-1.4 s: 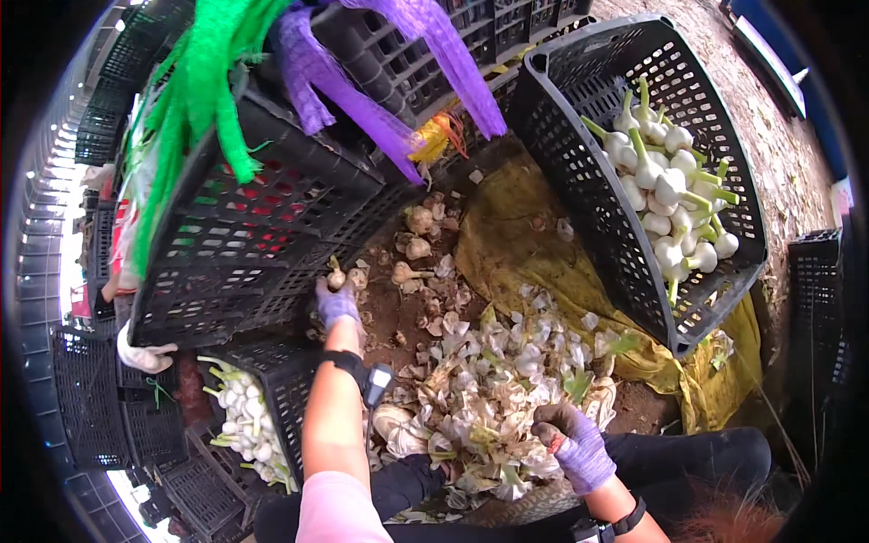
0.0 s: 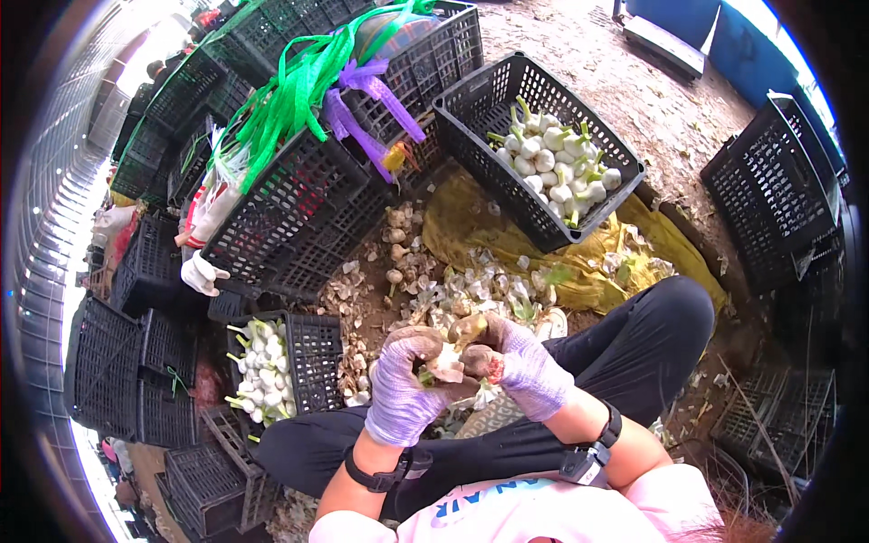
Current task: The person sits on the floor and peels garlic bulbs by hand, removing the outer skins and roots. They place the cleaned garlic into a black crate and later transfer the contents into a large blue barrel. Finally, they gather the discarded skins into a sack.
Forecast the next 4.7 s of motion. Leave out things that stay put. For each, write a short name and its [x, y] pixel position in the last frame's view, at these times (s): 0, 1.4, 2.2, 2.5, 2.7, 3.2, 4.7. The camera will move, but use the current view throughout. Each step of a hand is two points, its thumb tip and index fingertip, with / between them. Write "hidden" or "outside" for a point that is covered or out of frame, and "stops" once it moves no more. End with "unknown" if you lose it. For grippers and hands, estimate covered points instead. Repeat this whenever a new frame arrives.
garlic bulb: [394, 277] [394, 277] [394, 277] [394, 277] [394, 277] [394, 277] [425, 317]
left hand: [475, 388]/[431, 349] [425, 356]/[447, 335] [414, 352]/[430, 329] [447, 365]/[448, 330] [433, 376]/[430, 328] [449, 378]/[441, 366] [436, 307]/[422, 273]
right hand: [470, 355]/[459, 345] [475, 350]/[461, 338] [475, 351]/[459, 347] [478, 353]/[461, 351] [514, 306]/[498, 304] [467, 335]/[473, 327] [452, 310]/[452, 298]

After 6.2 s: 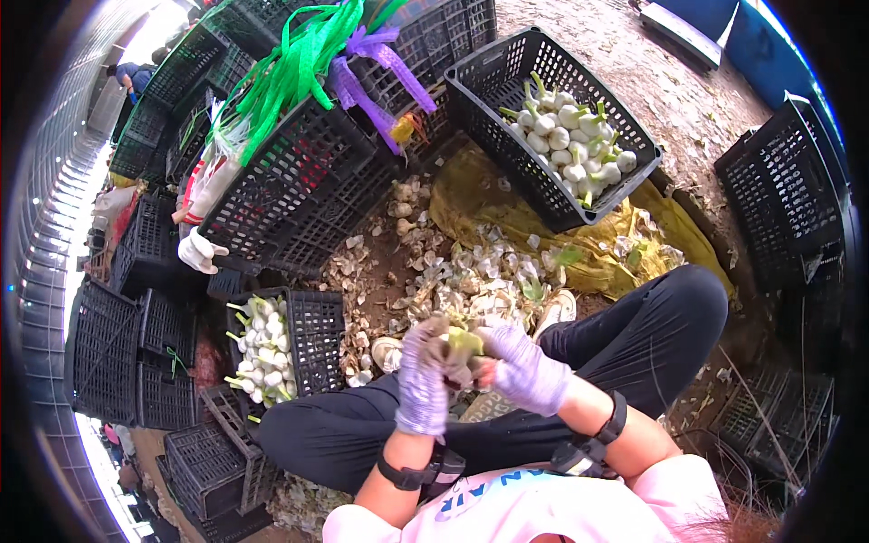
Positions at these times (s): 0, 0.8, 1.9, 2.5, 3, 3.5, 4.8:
garlic bulb: [459, 348] [445, 350] [420, 341] [446, 327] [458, 334] hidden hidden
garlic bulb: [403, 225] [403, 225] [403, 225] [403, 225] [403, 225] [403, 225] [453, 330]
left hand: [432, 341]/[439, 321] [440, 375]/[427, 337] [400, 343]/[415, 322] [417, 336]/[426, 322] [431, 339]/[430, 330] [322, 299]/[313, 280] [474, 355]/[443, 308]
right hand: [475, 362]/[468, 344] [483, 335]/[481, 285] [463, 358]/[464, 334] [461, 357]/[470, 319] [482, 325]/[483, 311] [472, 317]/[475, 316] [469, 307]/[464, 313]

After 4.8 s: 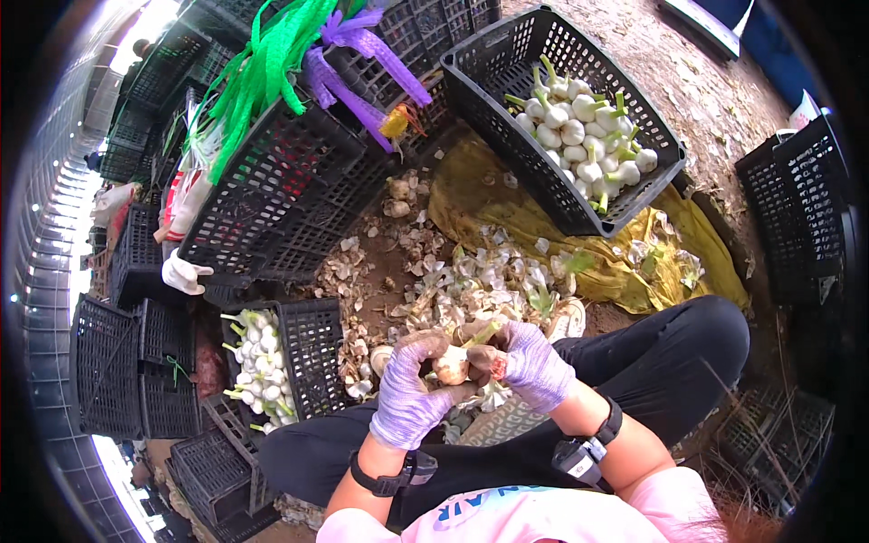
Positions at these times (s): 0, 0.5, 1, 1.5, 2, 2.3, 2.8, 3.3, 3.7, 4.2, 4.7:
garlic bulb: [452, 364] [450, 360] [464, 360] [446, 343] [416, 338] [440, 333] [399, 314] [413, 305] [423, 298] hidden hidden
garlic bulb: [398, 209] [398, 209] [398, 209] [398, 209] [398, 209] [398, 209] [398, 209] [395, 212] [432, 250] [455, 361] [458, 361]
left hand: [474, 394]/[439, 348] [456, 384]/[437, 338] [452, 362]/[453, 336] [437, 357]/[427, 334] [393, 357]/[392, 332] [414, 347]/[419, 327] [375, 286]/[381, 286] [414, 225]/[405, 206] [440, 266]/[428, 246] [463, 389]/[451, 339] [461, 391]/[445, 343]
right hand: [468, 350]/[463, 351] [468, 355]/[463, 353] [483, 358]/[470, 345] [510, 329]/[486, 334] [496, 322]/[498, 282] [467, 371]/[462, 331] [485, 337]/[475, 313] [478, 332]/[488, 323] [488, 305]/[480, 288] [469, 351]/[482, 355] [472, 365]/[463, 352]

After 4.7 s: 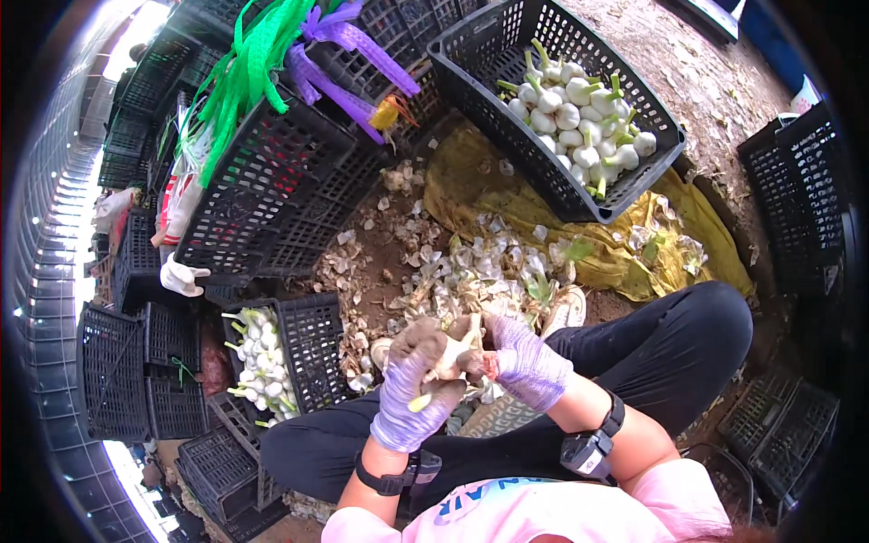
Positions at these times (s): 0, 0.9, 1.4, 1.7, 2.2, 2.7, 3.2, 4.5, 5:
garlic bulb: hidden [452, 401] [450, 396] [436, 382] [422, 378] [435, 386] [449, 381] hidden hidden
garlic bulb: [448, 356] [447, 345] [448, 345] [447, 337] [427, 342] [437, 342] [457, 331] hidden hidden
garlic bulb: hidden hidden hidden hidden hidden hidden hidden [385, 178] [445, 290]
left hand: [455, 385]/[435, 337] [461, 381]/[435, 325] [454, 356]/[443, 321] [438, 345]/[430, 318] [408, 355]/[406, 327] [421, 342]/[426, 324] [439, 344]/[441, 331] [397, 181]/[388, 180] [472, 330]/[454, 271]
right hand: [463, 360]/[455, 345] [469, 358]/[477, 349] [470, 358]/[478, 342] [478, 343]/[481, 341] [555, 269]/[526, 270] [465, 366]/[460, 334] [475, 366]/[476, 325] [485, 288]/[490, 302] [487, 301]/[479, 276]

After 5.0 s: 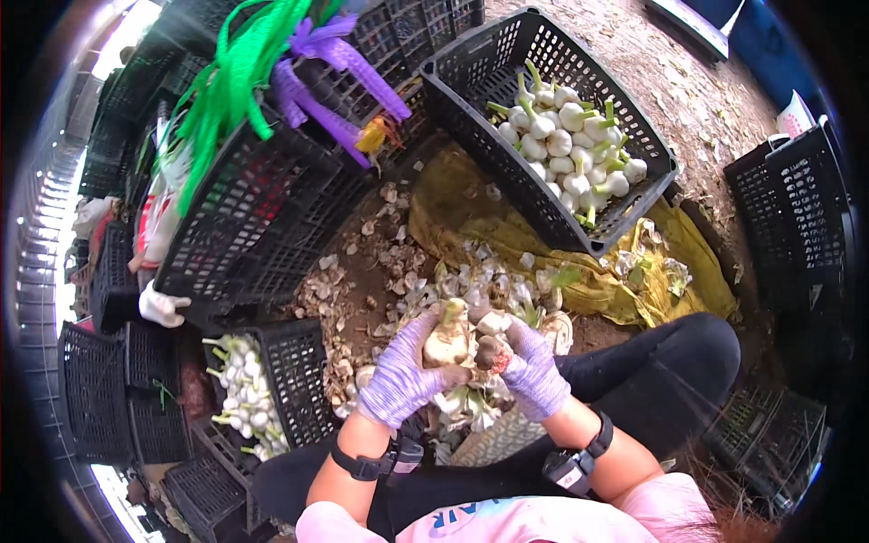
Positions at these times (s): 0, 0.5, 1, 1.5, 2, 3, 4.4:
garlic bulb: [447, 343] [440, 445] [446, 446] [457, 417] [434, 433] [431, 437] [523, 107]
left hand: [471, 376]/[449, 312] [481, 479]/[428, 405] [478, 468]/[426, 417] [412, 421]/[449, 384] [423, 460]/[424, 391] [393, 430]/[403, 392] [439, 186]/[434, 144]
right hand: [487, 349]/[476, 320] [472, 443]/[463, 411] [476, 445]/[465, 421] [479, 427]/[483, 396] [527, 390]/[502, 390] [473, 444]/[466, 421] [473, 380]/[477, 364]

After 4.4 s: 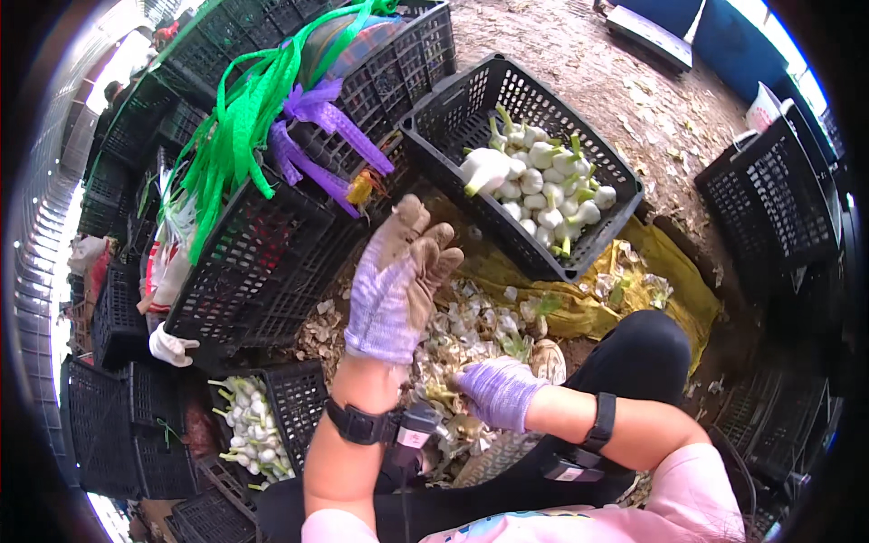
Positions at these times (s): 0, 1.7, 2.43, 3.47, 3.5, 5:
black crate of peeled garlic: [269, 425] [266, 439] [296, 341] hidden hidden hidden
left hand: [419, 243]/[414, 206] [312, 516]/[320, 518] [217, 483]/[221, 478] unknown
right hand: [465, 404]/[467, 391] [269, 380]/[280, 375] [577, 400]/[568, 375] unknown

